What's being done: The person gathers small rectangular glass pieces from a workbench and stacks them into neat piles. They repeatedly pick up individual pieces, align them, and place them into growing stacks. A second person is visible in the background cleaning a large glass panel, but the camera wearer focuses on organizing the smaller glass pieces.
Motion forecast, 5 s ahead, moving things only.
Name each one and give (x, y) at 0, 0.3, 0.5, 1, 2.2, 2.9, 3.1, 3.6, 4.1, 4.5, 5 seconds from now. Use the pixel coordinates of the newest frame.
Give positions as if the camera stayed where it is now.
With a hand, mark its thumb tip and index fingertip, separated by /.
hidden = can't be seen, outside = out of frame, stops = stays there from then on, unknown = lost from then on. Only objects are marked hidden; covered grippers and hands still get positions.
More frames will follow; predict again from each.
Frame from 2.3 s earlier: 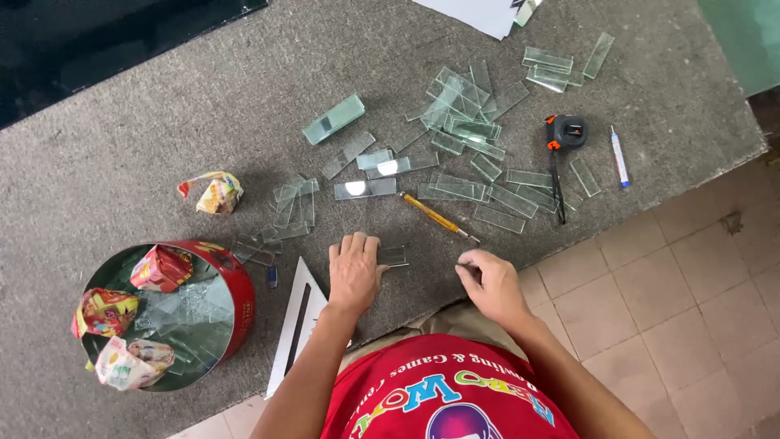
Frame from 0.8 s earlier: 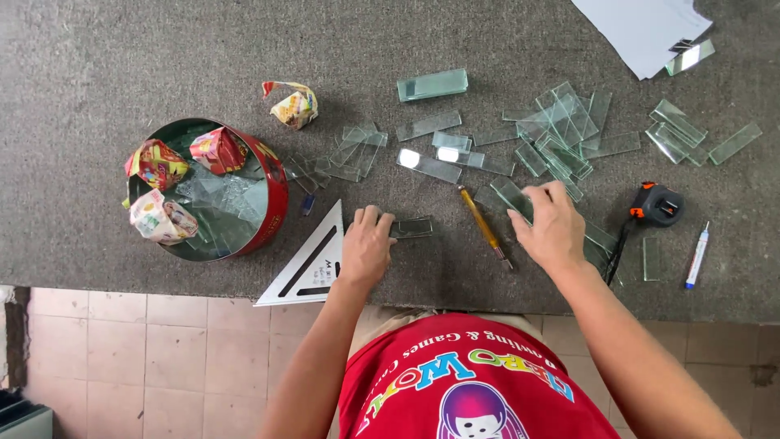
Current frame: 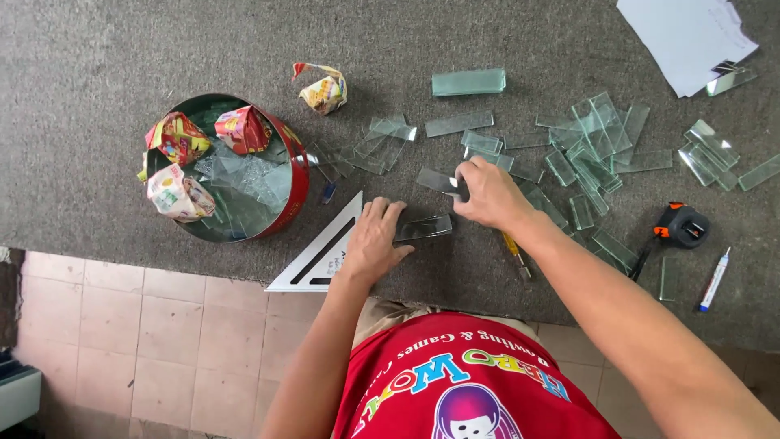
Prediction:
small stack of glass strips: (422, 228) (409, 232) (419, 230) (428, 236) (464, 120) (446, 127) (447, 128) hidden hidden hidden hidden
clear glass strip: (444, 184) (414, 229) hidden hidden hidden hidden hidden hidden hidden hidden hidden
stack of glass strips: (545, 209) (545, 209) (545, 209) (545, 209) (545, 209) (545, 209) (545, 209) (545, 209) (545, 209) (545, 209) (530, 217)
left hand: (408, 249)/(402, 205) (397, 254)/(381, 217) (406, 242)/(394, 216) (408, 249)/(402, 234) (441, 141)/(438, 121) (436, 148)/(435, 125) (438, 149)/(437, 123) (448, 97)/(449, 74) (458, 101)/(461, 80) (503, 109)/(515, 76) (511, 220)/(525, 205)
right hand: (456, 201)/(460, 183) (437, 238)/(434, 224) (436, 248)/(428, 211) (445, 239)/(445, 223) (487, 115)/(494, 116) (466, 135)/(468, 124) (466, 141)/(468, 126) (474, 94)/(479, 74) (640, 200)/(650, 192) (626, 278)/(636, 266) (574, 267)/(584, 253)

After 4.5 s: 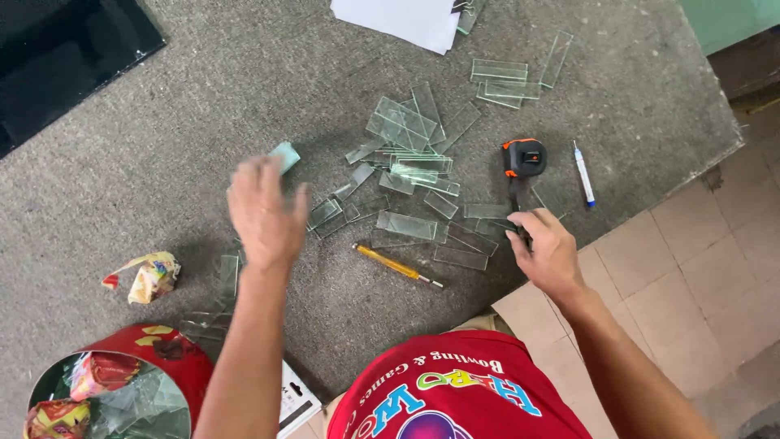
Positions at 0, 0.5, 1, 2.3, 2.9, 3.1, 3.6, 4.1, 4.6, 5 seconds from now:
stack of glass strips: (408, 226) (408, 234) (407, 232) (382, 236) (395, 248) (393, 242) (394, 234) (366, 261) (382, 261) (377, 276)
left hand: (304, 185)/(285, 159) (398, 246)/(397, 227) (400, 248)/(391, 231) (386, 244)/(383, 227) (386, 244)/(390, 242) (388, 238)/(390, 229) (402, 235)/(392, 225) (332, 257)/(347, 231) (343, 257)/(375, 229) (365, 267)/(364, 252)
right hand: (512, 234)/(511, 220) (468, 256)/(466, 239) (468, 246)/(466, 230) (421, 226)/(416, 216) (400, 250)/(391, 238) (401, 236)/(398, 221) (419, 236)/(404, 221) (472, 145)/(468, 120) (384, 267)/(399, 256) (422, 172)/(422, 173)

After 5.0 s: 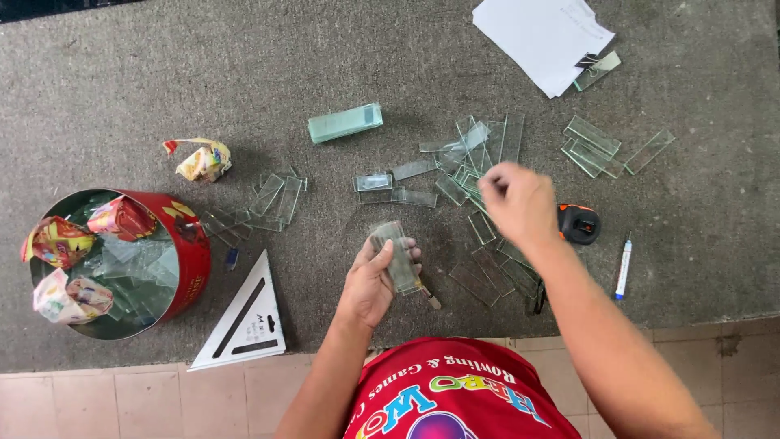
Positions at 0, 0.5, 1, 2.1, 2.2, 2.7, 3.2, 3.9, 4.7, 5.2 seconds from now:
stack of glass strips: (396, 256) (394, 281) (392, 269) (379, 270) (369, 269) (357, 258) (316, 260) (333, 279) (330, 279) (293, 272)
handful of glass strips: (512, 138) (509, 132) (496, 139) (474, 113) (488, 102) (363, 239) hidden hidden hidden hidden
left hand: (390, 243)/(394, 230) (395, 275)/(391, 248) (387, 263)/(381, 240) (378, 262)/(375, 241) (367, 259)/(367, 240) (363, 251)/(359, 236) (337, 253)/(314, 245) (347, 288)/(338, 263) (351, 289)/(342, 267) (286, 247)/(305, 247)
right hand: (482, 185)/(482, 186) (487, 144)/(524, 128) (492, 145)/(500, 149) (468, 133)/(489, 121) (478, 121)/(491, 117) (361, 261)/(368, 235) (345, 290)/(340, 233) (356, 283)/(351, 273) (351, 291)/(340, 271) (332, 321)/(341, 262)

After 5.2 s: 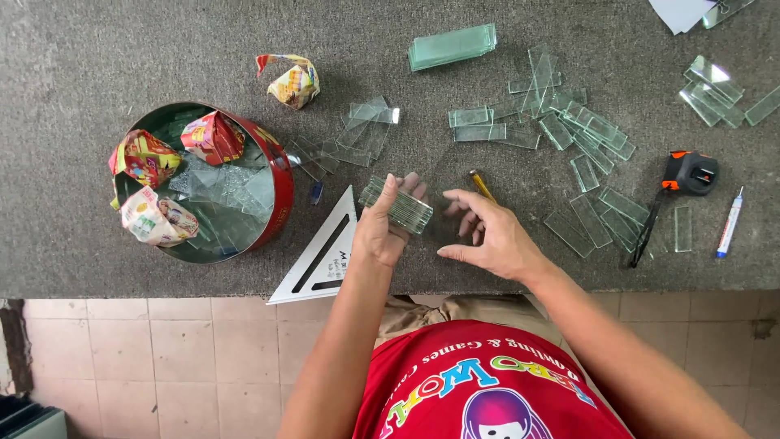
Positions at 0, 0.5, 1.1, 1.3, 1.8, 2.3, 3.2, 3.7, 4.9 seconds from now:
stack of glass strips: (396, 205) (428, 215) (432, 212) (432, 209) (431, 211) (430, 210) (430, 212) (429, 210) (438, 212)
left hand: (394, 176)/(404, 181) (423, 187)/(426, 186) (421, 232)/(409, 170) (417, 225)/(415, 180) (421, 224)/(394, 164) (418, 223)/(406, 168) (421, 226)/(390, 167) (413, 223)/(376, 176) (419, 220)/(387, 183)
right hand: (441, 256)/(449, 195) (430, 235)/(449, 206) (442, 233)/(447, 203) (451, 246)/(485, 199) (427, 249)/(465, 211) (426, 245)/(465, 209) (433, 242)/(466, 209) (453, 245)/(465, 220) (456, 246)/(466, 223)

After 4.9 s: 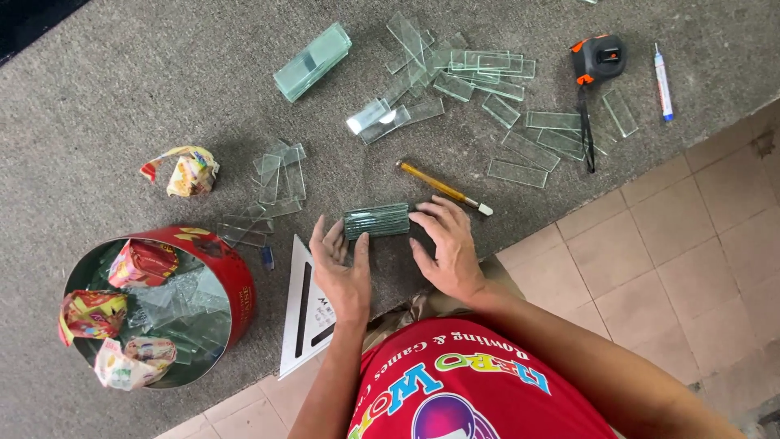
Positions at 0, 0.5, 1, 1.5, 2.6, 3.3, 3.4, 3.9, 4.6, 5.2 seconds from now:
left hand: (365, 236)/(317, 218) (361, 234)/(319, 219) (361, 237)/(327, 220) (373, 244)/(332, 220) (370, 237)/(364, 201) (366, 236)/(347, 208) (371, 238)/(336, 204) (362, 242)/(303, 213) (364, 241)/(353, 216) (382, 242)/(376, 208)
right hand: (412, 240)/(409, 216) (408, 237)/(407, 215) (412, 215)/(409, 203) (391, 215)/(387, 208) (390, 232)/(384, 206) (411, 241)/(411, 196) (409, 246)/(416, 200) (408, 249)/(412, 203) (399, 239)/(395, 194) (395, 208)/(398, 196)

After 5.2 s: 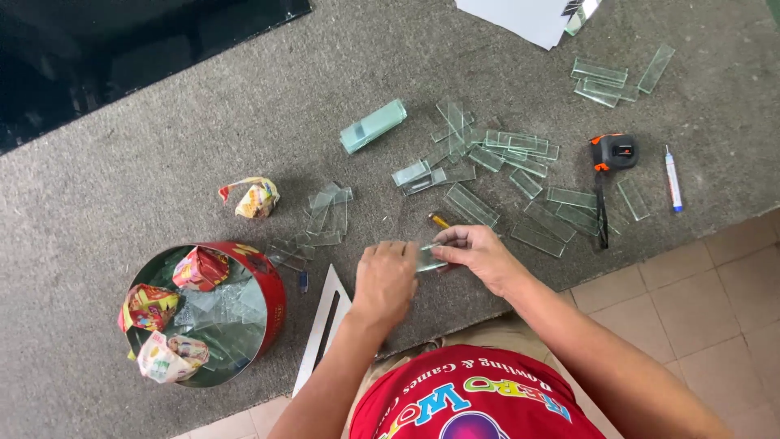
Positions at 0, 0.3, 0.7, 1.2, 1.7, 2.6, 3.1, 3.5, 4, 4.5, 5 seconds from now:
stack of glass strips: (422, 259) (436, 239) (365, 138) (330, 114) stops
thin bunch of glass strips: (517, 143) (517, 143) (517, 143) (517, 143) (517, 143) (494, 212) (506, 272) (508, 238) (491, 122) (486, 123) (498, 175)
small bunch of glass strips: (602, 83) (602, 83) (602, 83) (602, 83) (602, 83) (602, 83) (601, 81) (597, 85) (601, 68) (598, 73) (513, 169)
left hand: (412, 282)/(411, 252) (428, 239)/(419, 242) (368, 164)/(363, 140) (331, 128)/(326, 115) (329, 118)/(318, 81) (494, 190)/(494, 195) (514, 247)/(506, 236) (518, 218)/(514, 210) (499, 134)/(508, 121) (503, 107)/(504, 105) (522, 158)/(517, 156)
right hand: (430, 253)/(433, 244) (437, 236)/(438, 226) (489, 216)/(489, 197) (528, 230)/(526, 220) (550, 187)/(547, 172) (499, 216)/(504, 202) (617, 102)/(619, 83) (604, 104)/(610, 87) (609, 77)/(617, 59) (597, 79)/(614, 73) (512, 179)/(519, 173)

